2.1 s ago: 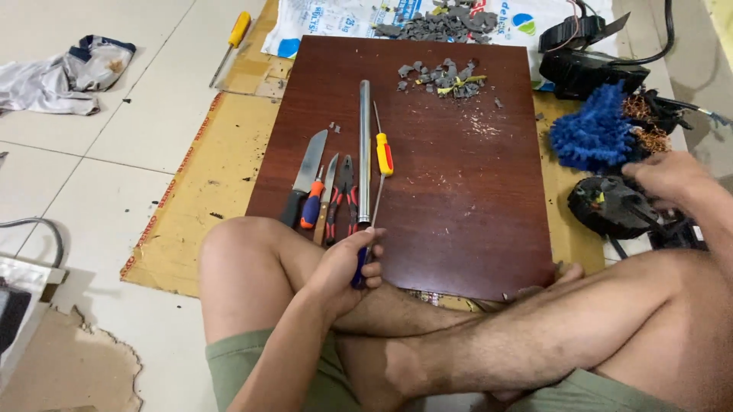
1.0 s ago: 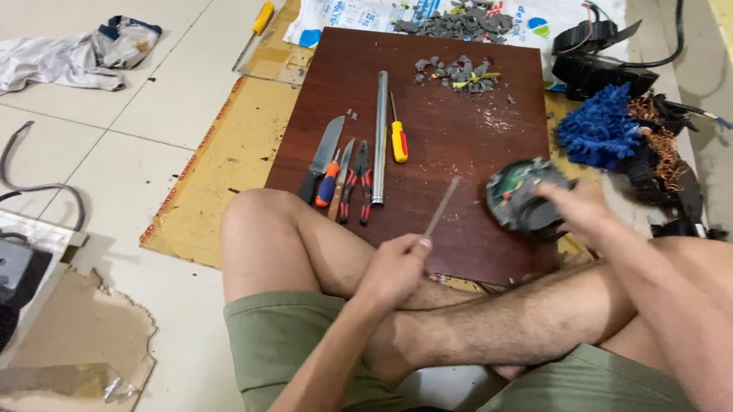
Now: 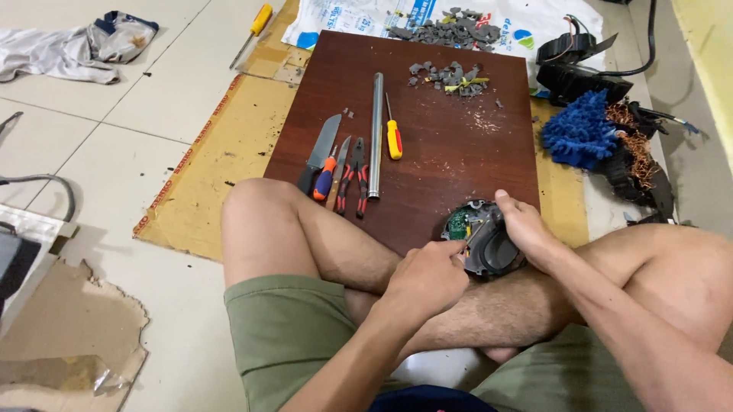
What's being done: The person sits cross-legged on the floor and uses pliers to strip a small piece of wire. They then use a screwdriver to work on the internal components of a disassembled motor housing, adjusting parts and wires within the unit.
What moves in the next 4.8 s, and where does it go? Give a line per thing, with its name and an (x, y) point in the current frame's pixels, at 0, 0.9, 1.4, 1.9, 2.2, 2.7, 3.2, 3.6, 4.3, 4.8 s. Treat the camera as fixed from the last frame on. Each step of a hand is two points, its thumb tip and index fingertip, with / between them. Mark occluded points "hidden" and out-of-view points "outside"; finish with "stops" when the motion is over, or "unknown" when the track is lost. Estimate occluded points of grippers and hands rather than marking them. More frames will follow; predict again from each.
round gray motor housing with green circuit board: (482, 239) (483, 233) (486, 230) (482, 232) (479, 237) (476, 243) (470, 248) (478, 241) stops
long screwdriver with dark blue handle: (464, 245) (476, 238) (485, 235) (434, 238) (431, 243) (418, 253) (435, 245) (453, 255) (436, 243) (429, 241)
left hand: (457, 259)/(468, 246) (488, 267)/(486, 262) (486, 249)/(485, 246) (430, 248)/(433, 238) (418, 255)/(425, 246) (409, 256)/(416, 252) (419, 257)/(427, 252) (447, 288)/(440, 269) (425, 249)/(431, 243) (418, 245)/(426, 239)
right hand: (501, 191)/(497, 204) (509, 192)/(520, 203) (523, 194)/(510, 206) (486, 189)/(491, 195) (479, 191)/(490, 200) (468, 198)/(483, 201) (465, 205)/(474, 211) (473, 196)/(488, 205) stops

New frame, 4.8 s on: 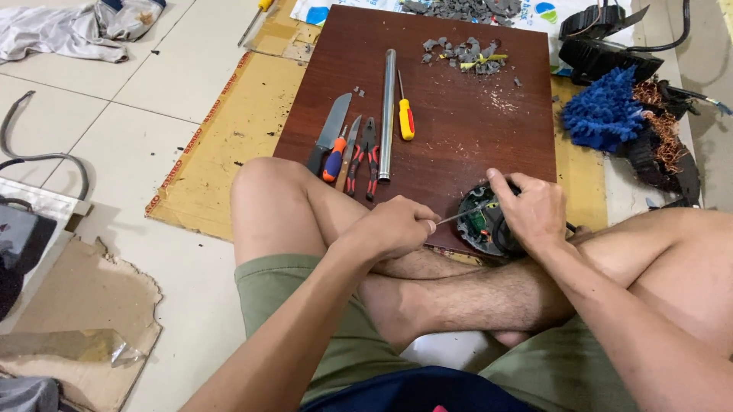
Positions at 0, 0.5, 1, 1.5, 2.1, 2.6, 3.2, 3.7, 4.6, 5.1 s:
round gray motor housing with green circuit board: (491, 220) (495, 225) (491, 223) (497, 210) (508, 229) (508, 187) (507, 195) (507, 196) (509, 205) (507, 203)
long screwdriver with dark blue handle: (441, 222) (453, 231) (465, 241) (469, 229) (453, 241) (479, 224) hidden hidden (505, 256) (510, 254)
left hand: (429, 226)/(437, 221) (470, 228)/(466, 233) (462, 255)/(464, 241) (467, 235)/(468, 223) (444, 252)/(448, 239) (472, 241)/(477, 224) (497, 262)/(491, 253) (524, 273)/(521, 267) (493, 286)/(498, 258) (506, 295)/(507, 260)
right hand: (490, 174)/(506, 183) (492, 173)/(508, 186) (503, 173)/(514, 194) (537, 170)/(525, 187) (458, 221)/(468, 208) (531, 148)/(529, 157) (528, 151)/(521, 173) (532, 153)/(509, 169) (517, 166)/(512, 187) (516, 165)/(508, 182)

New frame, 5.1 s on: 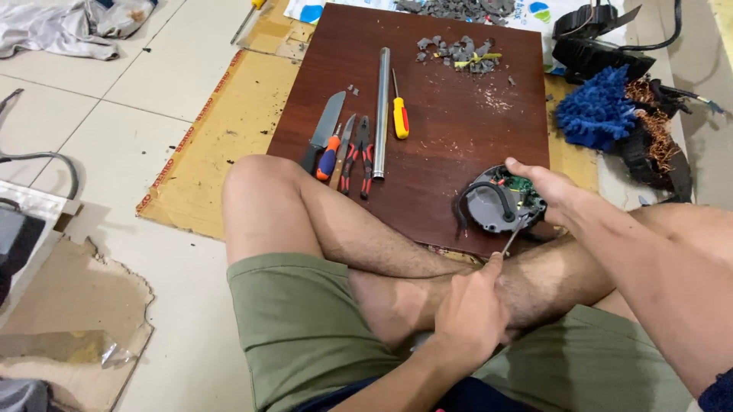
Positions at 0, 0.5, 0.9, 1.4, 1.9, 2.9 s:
long screwdriver with dark blue handle: (504, 251) (471, 241) (505, 240) (502, 245) (509, 241) (493, 233)
left hand: (499, 291)/(500, 257) (457, 258)/(470, 245) (506, 311)/(496, 258) (494, 278)/(497, 247) (506, 271)/(507, 244) (488, 257)/(491, 233)

